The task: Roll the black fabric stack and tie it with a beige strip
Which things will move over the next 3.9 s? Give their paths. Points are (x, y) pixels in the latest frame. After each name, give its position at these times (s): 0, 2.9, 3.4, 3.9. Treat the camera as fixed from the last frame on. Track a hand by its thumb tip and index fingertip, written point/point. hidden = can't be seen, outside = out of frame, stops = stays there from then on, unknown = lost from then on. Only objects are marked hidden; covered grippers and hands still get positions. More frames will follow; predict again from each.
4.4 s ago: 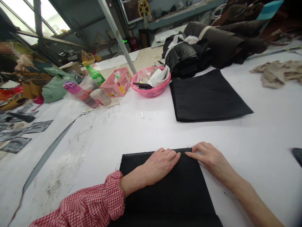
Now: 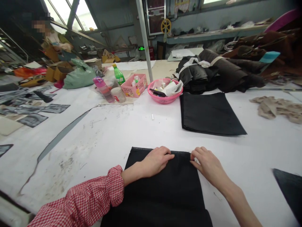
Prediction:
black fabric stack: (160, 189) (154, 190) (155, 190) (146, 181)
left hand: (168, 161)/(175, 158) (103, 226)/outside outside (112, 194)/(113, 191)

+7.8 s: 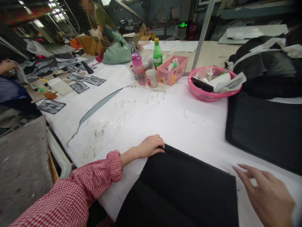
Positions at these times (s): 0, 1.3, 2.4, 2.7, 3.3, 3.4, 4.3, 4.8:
black fabric stack: (182, 190) (173, 180) (172, 177) (171, 176) (172, 176) (172, 177) (176, 181) (178, 183)
left hand: (166, 152)/(163, 150) (163, 145)/(163, 145) (156, 143)/(160, 143) (156, 145)/(159, 144) (157, 144)/(158, 144) (157, 144)/(158, 145) (154, 147)/(159, 143) (161, 150)/(166, 146)
right hand: (237, 170)/(240, 165) (170, 150)/(167, 145) (171, 150)/(165, 145) (171, 150)/(165, 145) (171, 152)/(165, 145) (171, 152)/(164, 145) (170, 151)/(165, 146) (171, 150)/(168, 147)

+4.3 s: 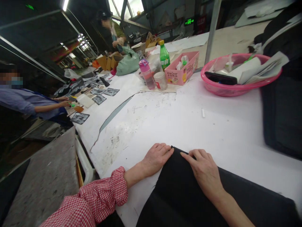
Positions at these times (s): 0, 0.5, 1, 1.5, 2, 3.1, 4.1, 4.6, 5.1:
black fabric stack: (198, 199) (202, 202) (205, 204) (208, 208) (211, 208) (214, 214) (218, 220) stops
left hand: (169, 155)/(174, 150) (176, 158)/(182, 154) (176, 159)/(184, 154) (181, 162)/(189, 157) (183, 164)/(191, 159) (194, 170)/(204, 165) (207, 176)/(220, 173) (210, 177)/(225, 175) (209, 177)/(224, 175)
right hand: (188, 160)/(181, 154) (189, 158)/(185, 155) (198, 164)/(191, 158) (203, 166)/(197, 161) (210, 171)/(201, 164) (226, 179)/(215, 170) (242, 188)/(227, 177) (249, 189)/(236, 181) (249, 189)/(236, 181)

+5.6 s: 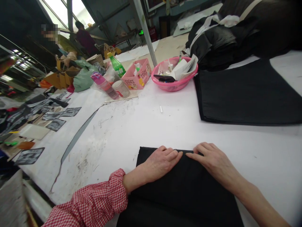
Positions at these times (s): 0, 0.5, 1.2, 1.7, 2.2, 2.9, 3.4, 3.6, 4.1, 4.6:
black fabric stack: (178, 191) (179, 192) (182, 193) (183, 193) stops
left hand: (175, 160)/(183, 153) (178, 160)/(187, 154) (184, 162)/(194, 155) (188, 163)/(199, 156) (193, 163)/(203, 156) (197, 164)/(206, 156) (200, 165)/(208, 157) (202, 164)/(211, 157) (202, 165)/(213, 157) (207, 166)/(215, 158)
right hand: (196, 157)/(188, 155) (204, 158)/(196, 156) (211, 159)/(203, 157) (219, 158)/(207, 157) (218, 159)/(206, 157) (227, 160)/(213, 158) (223, 162)/(212, 158) (224, 161)/(213, 158) (227, 161)/(219, 158) (228, 164)/(219, 159)

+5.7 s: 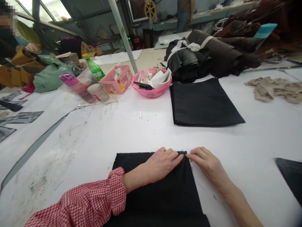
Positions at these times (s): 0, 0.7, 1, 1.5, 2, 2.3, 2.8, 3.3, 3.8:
black fabric stack: (157, 192) (157, 192) (156, 193) (157, 194) (157, 195) (156, 196) (156, 197) (156, 200) (154, 200)
left hand: (176, 163)/(183, 155) (175, 158)/(180, 157) (184, 160)/(183, 156) (182, 162)/(184, 161) (181, 168)/(184, 168) (179, 166)/(182, 166) (179, 169)/(182, 170) (173, 168)/(175, 168) (175, 167)/(177, 167)
right hand: (193, 159)/(187, 156) (194, 159)/(188, 155) (196, 160)/(188, 155) (190, 165)/(185, 155) (186, 166)/(186, 161) (187, 170)/(188, 160) (184, 178)/(184, 164) (188, 181)/(199, 178) (214, 160)/(218, 157)

